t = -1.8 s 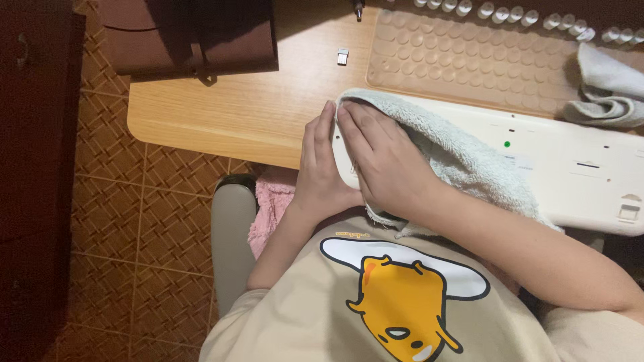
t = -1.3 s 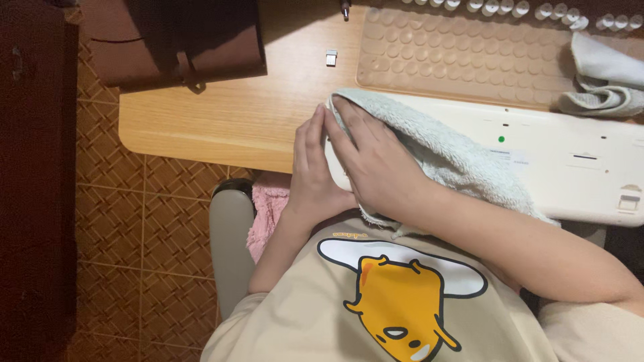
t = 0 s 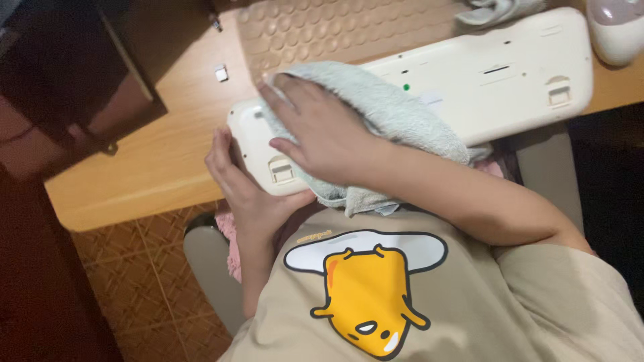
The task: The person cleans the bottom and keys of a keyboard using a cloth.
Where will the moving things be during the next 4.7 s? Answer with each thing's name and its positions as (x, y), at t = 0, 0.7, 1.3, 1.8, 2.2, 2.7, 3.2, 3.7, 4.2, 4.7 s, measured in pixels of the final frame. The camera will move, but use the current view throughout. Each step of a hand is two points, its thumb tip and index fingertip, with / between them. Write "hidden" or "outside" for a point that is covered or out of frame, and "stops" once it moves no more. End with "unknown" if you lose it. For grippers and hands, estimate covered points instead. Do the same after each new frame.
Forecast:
cream keyboard with round keys: (413, 103) (409, 118) (386, 121) (390, 110) (388, 111) (406, 123) (379, 131) (374, 140) (348, 107) (339, 109)
light blue terry towel: (377, 126) (531, 131) (485, 156) (370, 152) (350, 150) (366, 201) (430, 216) (446, 198) stops
left hand: (320, 186)/(220, 133) (315, 188)/(224, 136) (303, 189)/(216, 131) (214, 184)/(210, 103) (204, 197)/(214, 106) (269, 184)/(254, 131) (278, 185)/(259, 148) (253, 183)/(237, 170) (204, 141)/(172, 115) (204, 100)/(186, 87)
right hand: (275, 145)/(260, 85) (520, 93)/(539, 45) (457, 149)/(481, 106) (302, 168)/(290, 140) (260, 174)/(242, 147) (316, 253)/(328, 241) (476, 217)/(480, 192) (537, 159)/(536, 127) (584, 80)/(585, 48) (513, 32)/(507, 22)

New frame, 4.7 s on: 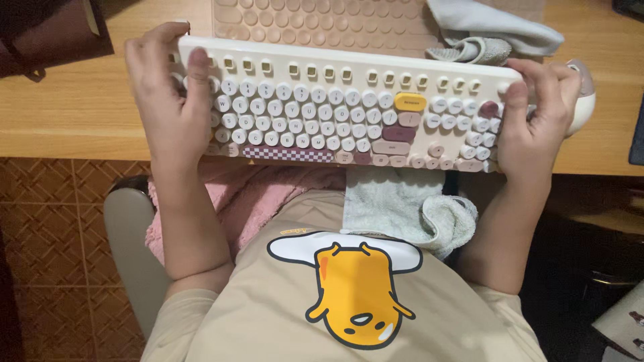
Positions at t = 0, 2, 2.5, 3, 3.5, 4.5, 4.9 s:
cream keyboard with round keys: (344, 106) (349, 120) (347, 118) (346, 124) (344, 127) (348, 130) (349, 131)
pale grey sock-like cloth: (488, 32) hidden hidden outside outside (641, 123) (641, 123)
left hand: (201, 55)/(182, 34) (190, 98)/(189, 76) (254, 187)/(214, 81) (261, 167)/(196, 77) (261, 171)/(193, 86) (266, 179)/(198, 96) (266, 179)/(197, 96)

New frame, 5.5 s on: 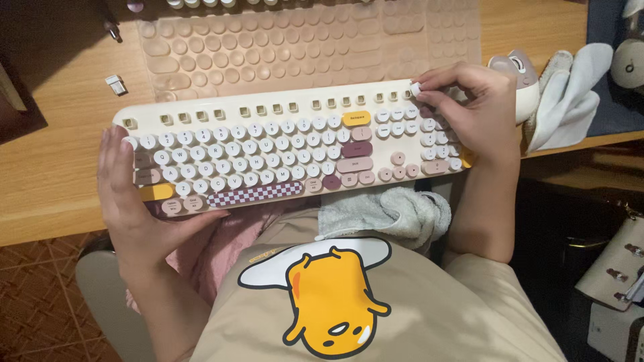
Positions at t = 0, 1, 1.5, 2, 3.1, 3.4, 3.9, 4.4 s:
cream keyboard with round keys: (300, 146) (297, 145) (301, 143) (301, 148) (301, 153) (301, 155) (303, 159) (308, 150)
round white keycap: hidden hidden hidden hidden outside (406, 80) (396, 103) (397, 105)
left hand: (226, 210)/(126, 144) (227, 208)/(127, 145) (229, 210)/(129, 147) (228, 209)/(128, 146) (226, 211)/(127, 148) (227, 213)/(129, 150) (229, 215)/(133, 153) (254, 217)/(178, 152)
right hand: (422, 95)/(425, 87) (414, 102)/(418, 98) (414, 109)/(411, 96) (413, 113)/(408, 100) outside (414, 89)/(417, 82) (400, 112)/(404, 103) (402, 115)/(403, 108)

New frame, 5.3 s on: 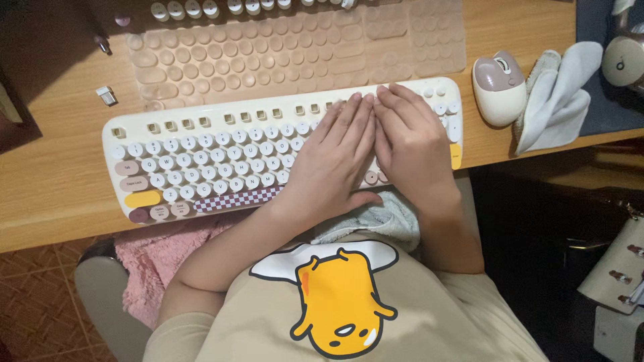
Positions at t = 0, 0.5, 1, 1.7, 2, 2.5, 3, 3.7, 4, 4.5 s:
pale grey sock-like cloth: (555, 99) (555, 99) (555, 99) (555, 99) (555, 99) (555, 99) (555, 99) (555, 99) (579, 83) (452, 182)
round white keycap: outside outside outside (376, 90) (375, 91) (374, 96) (374, 94) (378, 98) (379, 100) (414, 170)
left hand: (375, 203)/(371, 113) (381, 194)/(372, 116) (377, 192)/(371, 117) (374, 185)/(359, 117) (373, 185)/(360, 116) (376, 183)/(366, 129) (385, 191)/(373, 106) (378, 143)/(369, 98) (368, 135)/(382, 110) (403, 181)/(404, 165)
right hand: (380, 122)/(375, 100) (412, 37)/(412, 27) outside (379, 96)/(383, 90) (377, 97)/(380, 91) (383, 110)/(381, 97) (411, 96)/(410, 75) (502, 89)/(507, 73) (530, 134)/(553, 111) (446, 196)/(472, 177)

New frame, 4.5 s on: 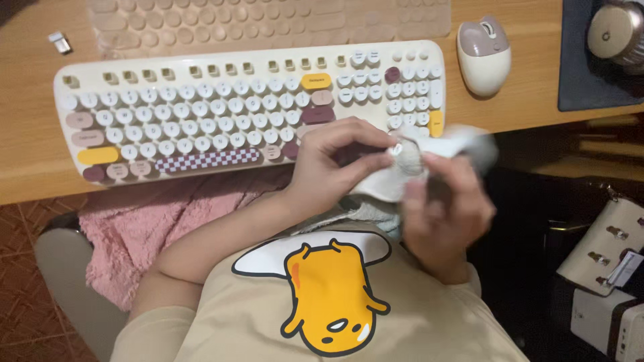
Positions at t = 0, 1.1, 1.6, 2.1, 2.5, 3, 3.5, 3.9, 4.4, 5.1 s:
light blue terry towel: (362, 213) (362, 213) (362, 213) (362, 213) (362, 213) (362, 213) (362, 213) (359, 201) (367, 195) (363, 185)
pale grey sock-like cloth: (433, 161) (400, 170) (400, 174) (397, 172) (395, 160) (408, 157) (579, 75) (564, 92) stops
round white keycap: (395, 150) hidden hidden (377, 175) (382, 166) (368, 153) (355, 141) (357, 142) hidden hidden
left hand: (385, 162)/(386, 145) (364, 186)/(369, 177) (372, 189)/(374, 184) (368, 185)/(374, 166) (374, 181)/(376, 160) (382, 182)/(383, 167) (354, 150)/(347, 123) (351, 155)/(351, 131) (358, 175)/(367, 157) (349, 167)/(352, 143)
right hand: (427, 179)/(453, 158) (392, 197)/(396, 198) (401, 207)/(400, 208) (404, 179)/(413, 186) (407, 167)/(430, 160) (428, 159)/(455, 155) (592, 103)/(605, 82) (379, 213)/(374, 184) (378, 170)/(392, 163) (393, 167)/(404, 160)

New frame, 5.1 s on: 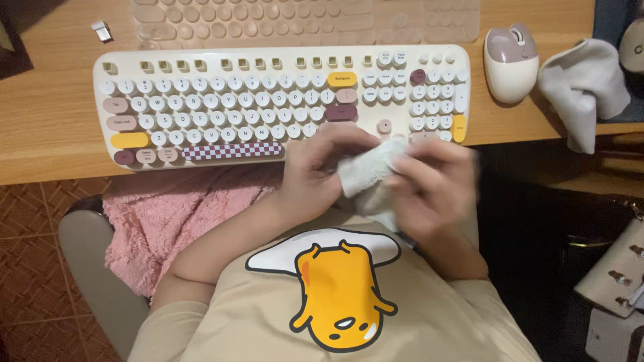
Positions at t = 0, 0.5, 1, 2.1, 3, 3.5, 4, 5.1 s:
light blue terry towel: (376, 181) (369, 180) (388, 182) (384, 178) (393, 205) stops
pale grey sock-like cloth: (584, 90) (584, 90) (584, 90) (584, 90) (602, 68) (588, 70) outside (448, 168)
left hand: (364, 163)/(368, 138) (359, 164)/(362, 133) (367, 104)/(374, 84) (357, 68)/(363, 60) unknown
right hand: (408, 163)/(420, 155) (385, 166)/(385, 149) (422, 152)/(434, 132) (409, 154)/(416, 132) (580, 93)/(588, 79) (613, 67)/(634, 22) outside (445, 164)/(472, 154)

